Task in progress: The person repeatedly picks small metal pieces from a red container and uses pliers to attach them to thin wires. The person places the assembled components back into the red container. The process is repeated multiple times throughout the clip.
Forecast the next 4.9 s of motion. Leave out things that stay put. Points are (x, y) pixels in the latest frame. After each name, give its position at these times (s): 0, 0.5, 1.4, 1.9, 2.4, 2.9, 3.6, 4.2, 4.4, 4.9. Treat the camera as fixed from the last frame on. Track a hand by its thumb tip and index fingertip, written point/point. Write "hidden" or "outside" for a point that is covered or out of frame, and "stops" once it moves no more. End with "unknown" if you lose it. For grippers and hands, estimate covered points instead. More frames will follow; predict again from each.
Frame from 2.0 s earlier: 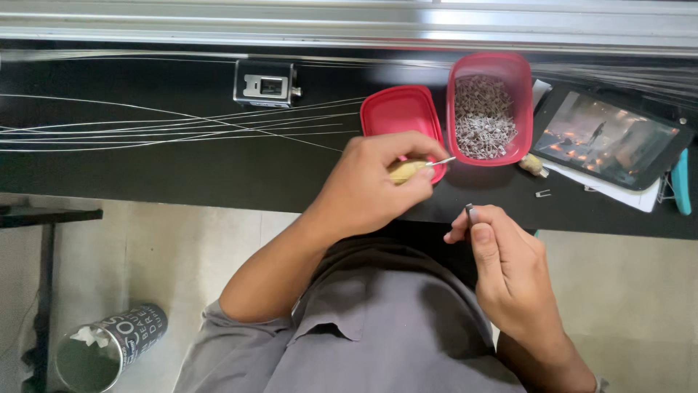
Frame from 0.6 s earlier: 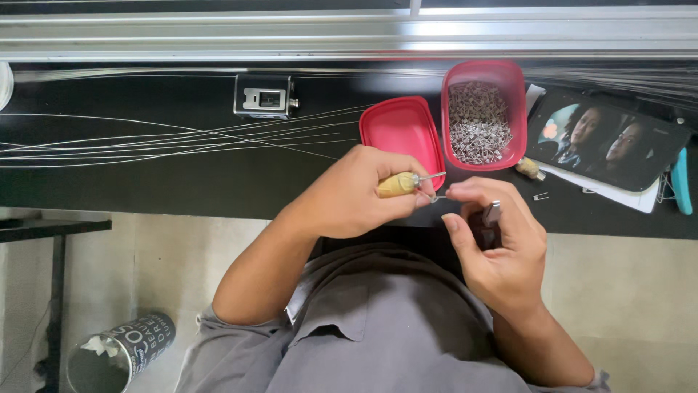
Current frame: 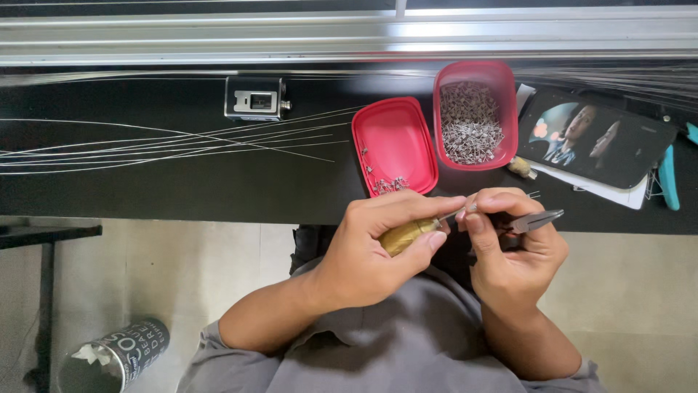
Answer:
wooden-handled awl: (414, 233) (416, 232) (400, 230) (401, 227) (406, 230) (402, 220) (405, 177) (395, 201) (390, 216) (414, 253)
flat-nose pliers: (526, 225) (518, 221) (452, 224) (437, 222) (439, 222) (445, 221) (457, 224) (477, 204) (504, 203) (516, 232)
small metal clip: (467, 210) (462, 212) (434, 212) (429, 213) (432, 216) (432, 212) hidden hidden hidden hidden
small metal clip: hidden hidden hidden hidden hidden hidden hidden (440, 202) (464, 201) (476, 233)
left hand: (441, 236)/(458, 200) (440, 233)/(460, 205) (420, 221)/(426, 206) (419, 224)/(428, 209) (418, 228)/(429, 211) (414, 217)/(424, 198) (400, 185)/(387, 186) (428, 197)/(435, 192) (416, 220)/(428, 205) (442, 254)/(456, 236)
right hand: (472, 217)/(483, 211) (469, 217)/(480, 209) (457, 233)/(441, 214) (443, 233)/(433, 225) (447, 233)/(436, 229) (453, 230)/(435, 234) (462, 235)/(443, 238) (442, 201)/(441, 197) (462, 200)/(461, 200) (477, 227)/(477, 225)

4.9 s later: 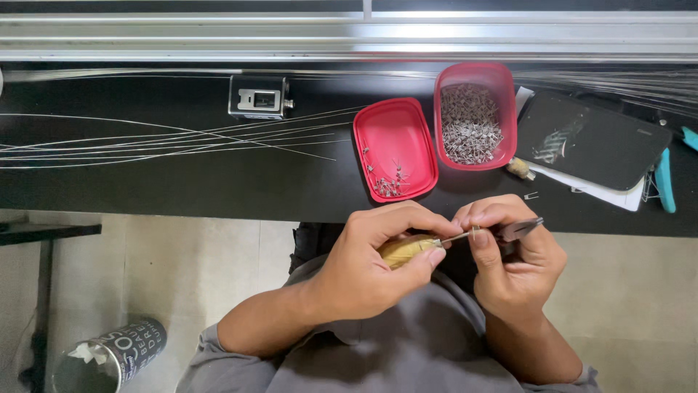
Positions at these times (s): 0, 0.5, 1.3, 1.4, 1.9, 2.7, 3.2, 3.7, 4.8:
wooden-handled awl: (414, 250) (405, 240) (410, 235) (411, 235) (412, 237) (409, 242) (400, 264) (405, 269) (406, 258)
flat-nose pliers: (515, 231) (487, 224) (442, 229) (443, 229) (443, 236) (441, 234) (500, 272) (499, 275) (490, 272)
small metal clip: (476, 231) (442, 232) (432, 222) (433, 222) (433, 224) (436, 228) (437, 261) (447, 270) (447, 253)
left hand: (442, 251)/(457, 233) (432, 244)/(446, 230) (414, 227)/(424, 216) (415, 230)/(427, 217) (421, 234)/(427, 214) (422, 238)/(429, 223) (416, 268)/(435, 254) (422, 279)/(442, 260) (423, 264)/(451, 249)
right hand: (476, 226)/(476, 224) (452, 237)/(463, 215) (450, 243)/(433, 231) (450, 243)/(435, 231) (450, 250)/(437, 241) (447, 247)/(432, 241) (451, 279)/(459, 250) (449, 277)/(466, 261) (452, 249)/(459, 252)

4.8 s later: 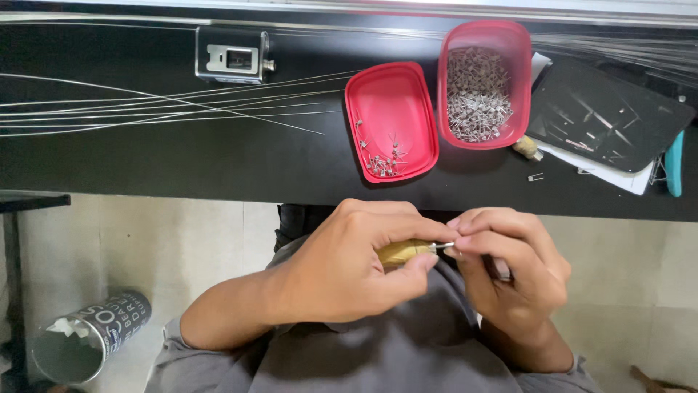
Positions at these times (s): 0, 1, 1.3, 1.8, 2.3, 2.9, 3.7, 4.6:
wooden-handled awl: (408, 252) (404, 147) (385, 169) (397, 225) (404, 231) stops
flat-nose pliers: (501, 269) (520, 220) (468, 227) (514, 214) (493, 207) (447, 216) (449, 217) (442, 216)
small metal clip: (456, 249) (550, 167) stops
small metal clip: hidden hidden (428, 189) (461, 202) (451, 213) (441, 208) (442, 204) (439, 211)
left hand: (427, 260)/(459, 244) (404, 151)/(392, 158) (432, 173)/(426, 184) (429, 226)/(449, 188) (430, 230)/(447, 214) (424, 221)/(436, 206) (425, 219)/(434, 202) (428, 225)/(440, 208)
right hand: (459, 242)/(467, 245) (489, 196)/(499, 193) (430, 192)/(445, 189) (466, 202)/(470, 202) (448, 214)/(452, 204) (457, 232)/(437, 211) (458, 232)/(435, 209) (454, 230)/(437, 223)

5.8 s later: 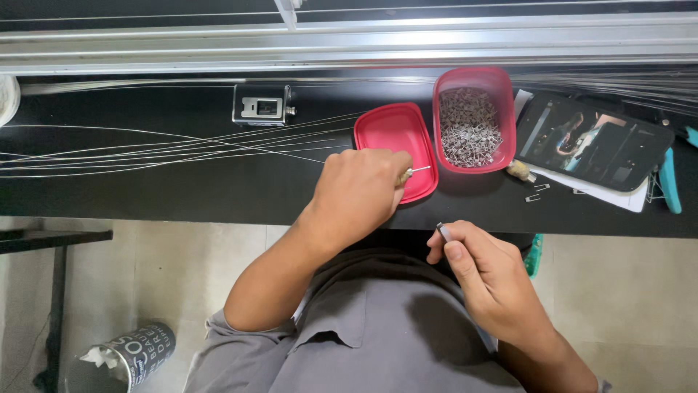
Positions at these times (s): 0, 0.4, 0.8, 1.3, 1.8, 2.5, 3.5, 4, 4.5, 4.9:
wooden-handled awl: (406, 176) (375, 173) (388, 210) (401, 252) (396, 254) (401, 245) (391, 237) (396, 236) (393, 221) (403, 162)
flat-nose pliers: (446, 234) (467, 239) (463, 257) (495, 233) (472, 232) (433, 231) (429, 232) (433, 231) (440, 226) (435, 236)
small metal clip: hidden hidden (435, 216) (448, 230) (433, 236) (429, 220) (422, 223) (425, 225) (426, 212) hidden
left hand: (399, 178)/(386, 184) (405, 176)/(405, 171) (422, 222)/(426, 217) (424, 254)/(441, 225) (420, 254)/(431, 235) (416, 236)/(421, 216) (408, 231)/(419, 219) (413, 234)/(419, 220) (410, 219)/(419, 204) (409, 170)/(434, 138)
right hand: (453, 243)/(434, 249) (438, 237)/(442, 239) (427, 224)/(437, 221) (461, 229)/(464, 226) (442, 236)/(434, 236) (442, 248)/(428, 224) (436, 244)/(426, 235) (441, 241)/(429, 238) (448, 237)/(433, 237) (445, 245)/(429, 249)

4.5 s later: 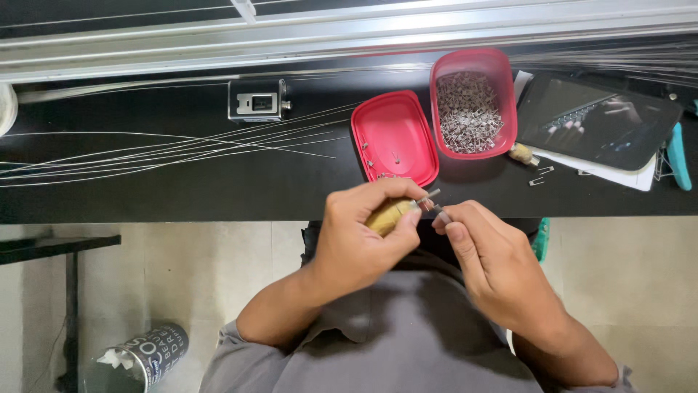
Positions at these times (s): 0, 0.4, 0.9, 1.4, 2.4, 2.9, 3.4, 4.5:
wooden-handled awl: (395, 214) (403, 154) (396, 156) (408, 225) (402, 227) (401, 229) (399, 222) (405, 228)
flat-nose pliers: (444, 217) (439, 227) (453, 226) (488, 205) (487, 209) (444, 217) (450, 220) (444, 222)
left hand: (412, 211)/(421, 195) (409, 161)/(434, 127) (397, 159)/(388, 162) (435, 215)/(443, 203) (420, 225)/(432, 207) (415, 222)/(423, 208) (414, 216)/(422, 199) (424, 221)/(430, 207)
right hand: (452, 228)/(437, 229) (449, 236)/(433, 240) (439, 232)/(431, 237) (452, 212)/(448, 205) (449, 228)/(465, 180) (452, 228)/(439, 221) (451, 234)/(432, 226) (452, 231)/(439, 230)

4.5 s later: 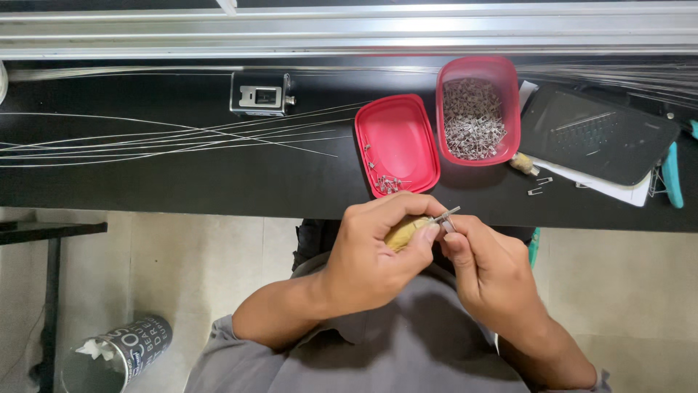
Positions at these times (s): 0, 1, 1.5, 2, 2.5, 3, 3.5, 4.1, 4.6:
wooden-handled awl: (411, 231) (415, 230) (413, 229) (406, 227) (402, 172) (393, 182) (385, 178) (402, 227) (404, 234)
flat-nose pliers: (447, 227) (446, 222) (446, 223) (450, 221) (474, 216) (453, 225) (475, 230) (500, 236) (497, 224)
left hand: (431, 225)/(438, 212) (433, 227)/(440, 211) (429, 231)/(438, 213) (426, 223)/(433, 207) (422, 172)/(428, 163) (395, 186)/(384, 187) (418, 172)/(418, 173) (436, 227)/(449, 200) (431, 234)/(444, 219)
right hand: (456, 237)/(441, 235) (454, 233)/(444, 238) (453, 233)/(441, 233) (457, 230)/(442, 229) (480, 223)/(463, 231) (453, 234)/(444, 240) (438, 215)/(443, 215) (452, 209)/(460, 210) (453, 215)/(448, 214)

